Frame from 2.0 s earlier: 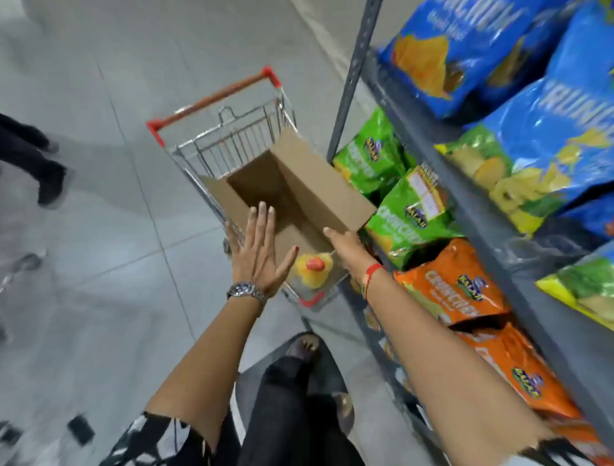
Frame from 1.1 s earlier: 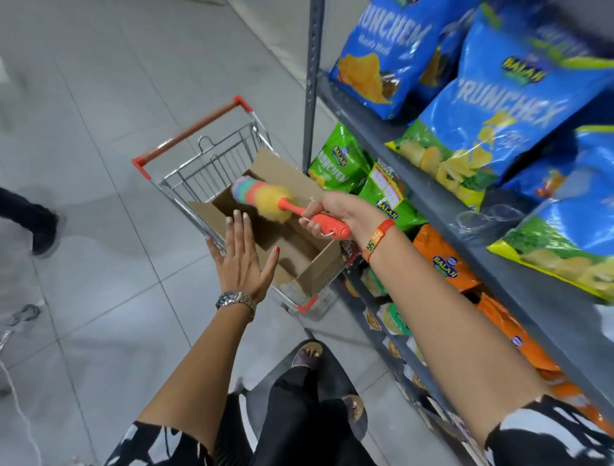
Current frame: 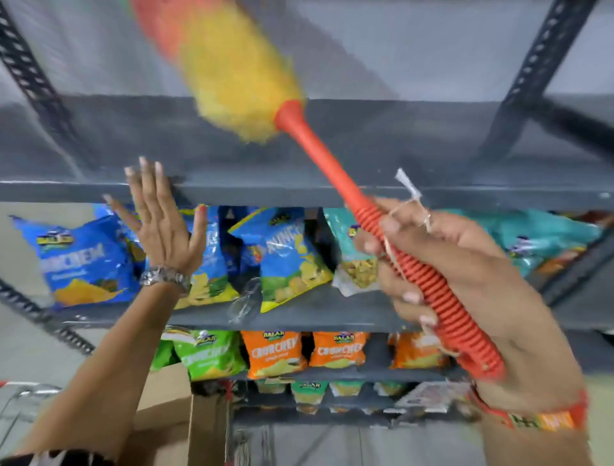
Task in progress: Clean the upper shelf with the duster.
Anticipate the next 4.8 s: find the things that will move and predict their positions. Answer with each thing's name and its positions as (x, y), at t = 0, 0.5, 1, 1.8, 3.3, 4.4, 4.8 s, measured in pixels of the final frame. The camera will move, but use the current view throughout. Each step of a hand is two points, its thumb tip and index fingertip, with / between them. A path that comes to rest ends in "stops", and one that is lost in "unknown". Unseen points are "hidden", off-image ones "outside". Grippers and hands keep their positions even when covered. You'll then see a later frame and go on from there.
rainbow duster with red handle: (251, 86) (438, 123) (518, 171) (267, 154) (182, 132) (305, 128) (333, 84)
left hand: (204, 199)/(158, 162) (216, 186)/(182, 148) (219, 187)/(185, 147) (201, 190)/(181, 157) (240, 177)/(215, 144) (311, 176)/(296, 141) (312, 174)/(293, 141)
right hand: (375, 233)/(347, 220) (476, 219)/(469, 205) (497, 227)/(500, 235) (302, 214)/(297, 209) (291, 129)/(302, 136) (388, 115)/(408, 121) (395, 82)/(422, 97)

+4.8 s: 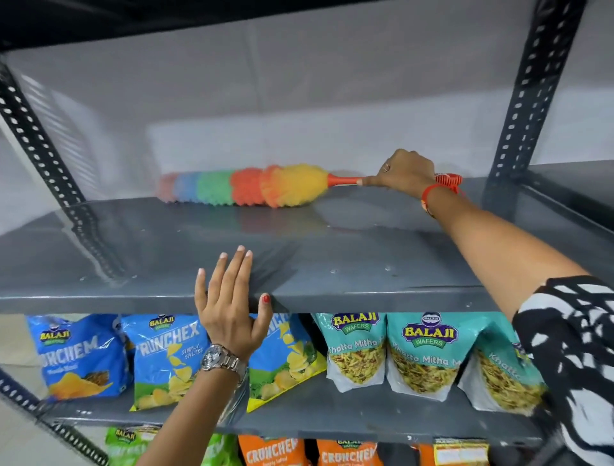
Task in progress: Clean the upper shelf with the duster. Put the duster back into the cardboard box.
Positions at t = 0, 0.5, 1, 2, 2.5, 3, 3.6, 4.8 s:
rainbow duster with red handle: (299, 184) (363, 244) (369, 186) (200, 192) (103, 240) (159, 198) (68, 268) outside
left hand: (262, 281)/(247, 248) (348, 292)/(335, 252) (356, 289)/(342, 252) (218, 282)/(205, 252) (166, 279)/(150, 249) (163, 280)/(151, 252) (163, 346)/(155, 307) outside
right hand: (355, 179)/(386, 189) (467, 211)/(489, 222) (423, 183)/(453, 194) (244, 195)/(266, 194) (189, 225)/(209, 233) (204, 200)/(229, 201) (164, 239)/(203, 244) outside

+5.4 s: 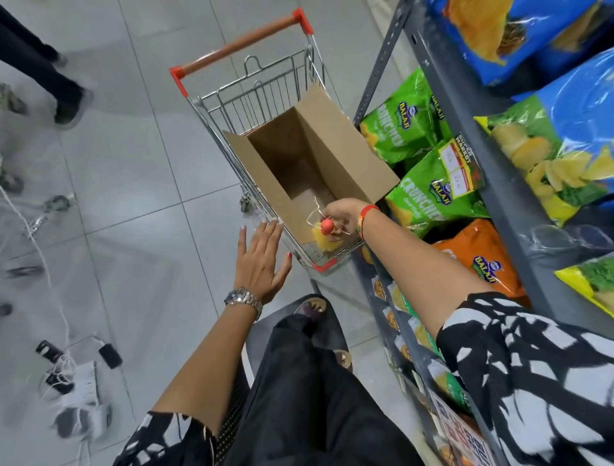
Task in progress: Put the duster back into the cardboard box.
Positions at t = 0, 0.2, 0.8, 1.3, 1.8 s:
rainbow duster with red handle: (326, 235) (326, 235) (328, 237) (321, 246) (314, 241)
left hand: (291, 250)/(281, 226) (295, 243)/(284, 219) (301, 223)/(286, 193) (294, 239)/(276, 209) (303, 239)/(286, 208)
right hand: (321, 222)/(325, 225) (318, 215)/(321, 224) (331, 207)/(332, 202) (320, 233)/(306, 233) (327, 236)/(323, 232)

